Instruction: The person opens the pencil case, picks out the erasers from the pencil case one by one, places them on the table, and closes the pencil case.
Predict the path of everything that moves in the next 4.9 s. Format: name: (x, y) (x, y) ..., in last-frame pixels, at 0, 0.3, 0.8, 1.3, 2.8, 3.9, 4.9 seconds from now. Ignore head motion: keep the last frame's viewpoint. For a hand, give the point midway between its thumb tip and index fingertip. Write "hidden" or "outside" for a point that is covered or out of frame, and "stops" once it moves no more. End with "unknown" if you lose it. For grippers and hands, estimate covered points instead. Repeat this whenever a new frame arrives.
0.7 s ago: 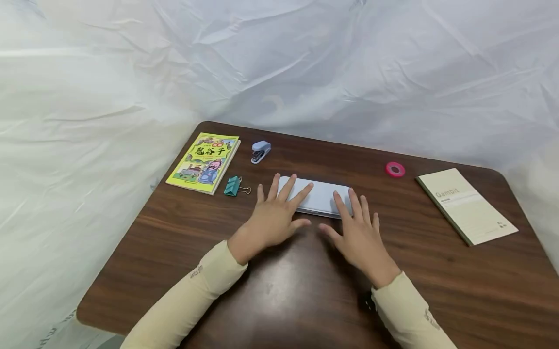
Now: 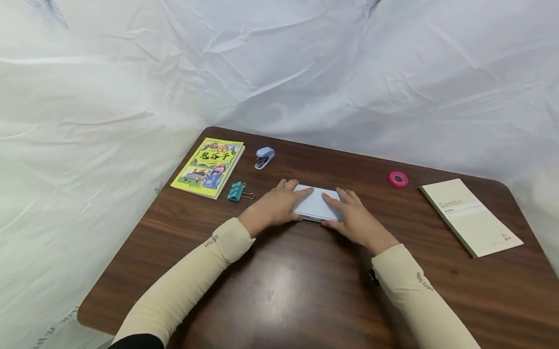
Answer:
left hand: (310, 204) (310, 205) (310, 203) (298, 196) (290, 196) stops
right hand: (326, 209) (325, 210) (326, 209) (334, 206) (365, 172) (359, 187) (343, 200)

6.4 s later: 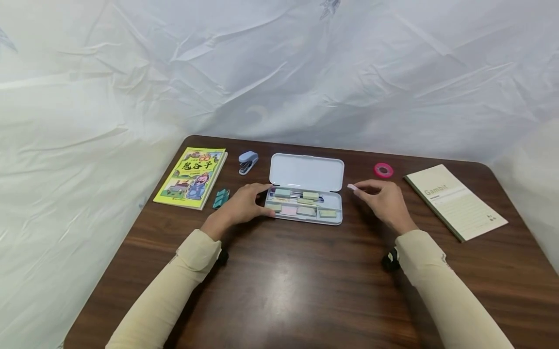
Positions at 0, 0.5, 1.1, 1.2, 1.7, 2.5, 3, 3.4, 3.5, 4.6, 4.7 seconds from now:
right hand: (356, 190) (362, 195) (363, 198) (363, 198) (363, 198) (331, 213) (328, 215) (328, 215) (328, 215) (332, 211) (335, 209)

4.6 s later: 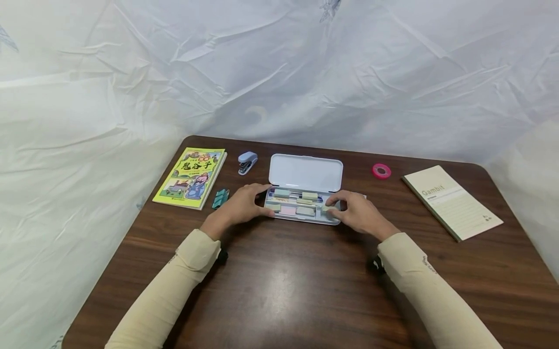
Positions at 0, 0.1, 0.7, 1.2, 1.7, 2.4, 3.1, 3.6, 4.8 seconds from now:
pale green eraser: (328, 209) (330, 206) (363, 203) (379, 203) stops
right hand: (331, 211) (334, 209) (367, 203) (381, 202) (382, 202) (382, 203) (336, 195) (317, 199) (317, 198)

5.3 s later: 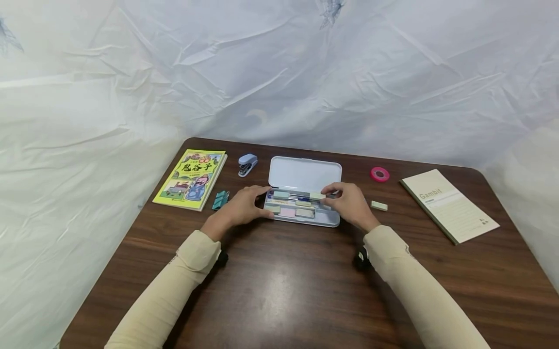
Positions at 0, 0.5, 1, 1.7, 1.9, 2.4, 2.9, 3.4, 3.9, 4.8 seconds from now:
pale yellow-green eraser: (317, 196) (336, 195) (351, 205) (353, 209) stops
right hand: (324, 199) (343, 200) (358, 208) (360, 213) (360, 213) (360, 212) (337, 200) (313, 203) stops

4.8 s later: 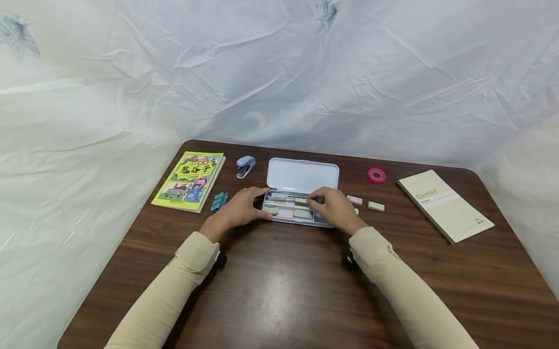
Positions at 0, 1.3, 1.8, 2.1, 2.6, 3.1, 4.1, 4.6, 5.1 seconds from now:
pale green eraser: (302, 202) (371, 212) (371, 215) stops
right hand: (310, 202) (382, 215) (381, 218) (380, 222) (380, 224) (363, 214) (308, 216) stops

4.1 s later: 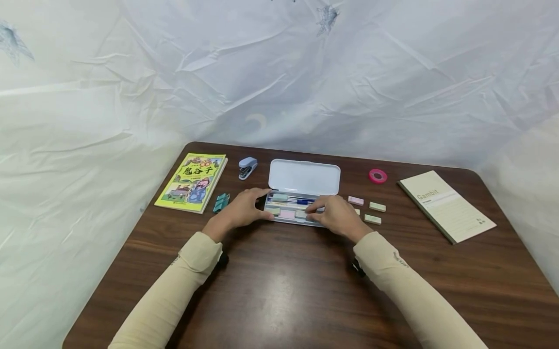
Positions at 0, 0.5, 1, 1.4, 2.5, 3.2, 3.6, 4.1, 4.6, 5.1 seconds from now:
pale gray-green eraser: (302, 214) (302, 215) (302, 215) (302, 216) (304, 213) (328, 211) (350, 219) (349, 223) stops
right hand: (309, 216) (307, 217) (306, 217) (307, 217) (310, 214) (333, 215) (356, 224) (356, 226) (355, 226) (351, 221)

